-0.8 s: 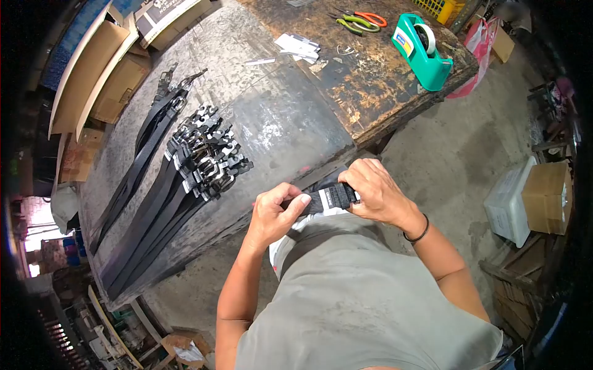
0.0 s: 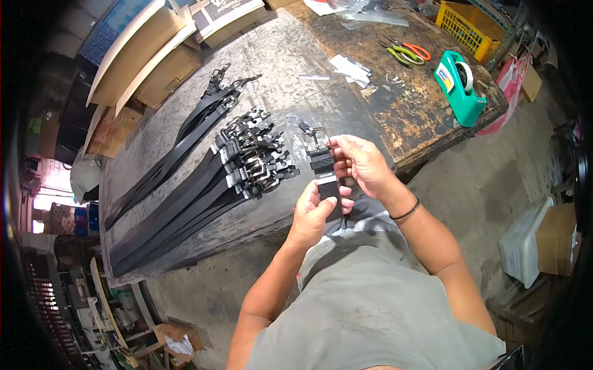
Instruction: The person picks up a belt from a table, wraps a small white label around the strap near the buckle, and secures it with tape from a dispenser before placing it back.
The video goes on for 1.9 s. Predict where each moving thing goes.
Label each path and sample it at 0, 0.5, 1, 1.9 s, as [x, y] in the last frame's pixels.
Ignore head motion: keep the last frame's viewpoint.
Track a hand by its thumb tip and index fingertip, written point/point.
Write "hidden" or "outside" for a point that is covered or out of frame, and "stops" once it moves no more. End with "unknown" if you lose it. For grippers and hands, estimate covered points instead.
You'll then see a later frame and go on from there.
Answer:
black belt with metal buckle and white label: [326, 182] [322, 139] [335, 145] [324, 160]
left hand: [335, 198]/[336, 179] [323, 199]/[331, 196] [338, 200]/[343, 204] [328, 181]/[330, 175]
right hand: [339, 141]/[330, 146] [329, 98]/[329, 97] [339, 112]/[339, 112] [330, 122]/[329, 118]

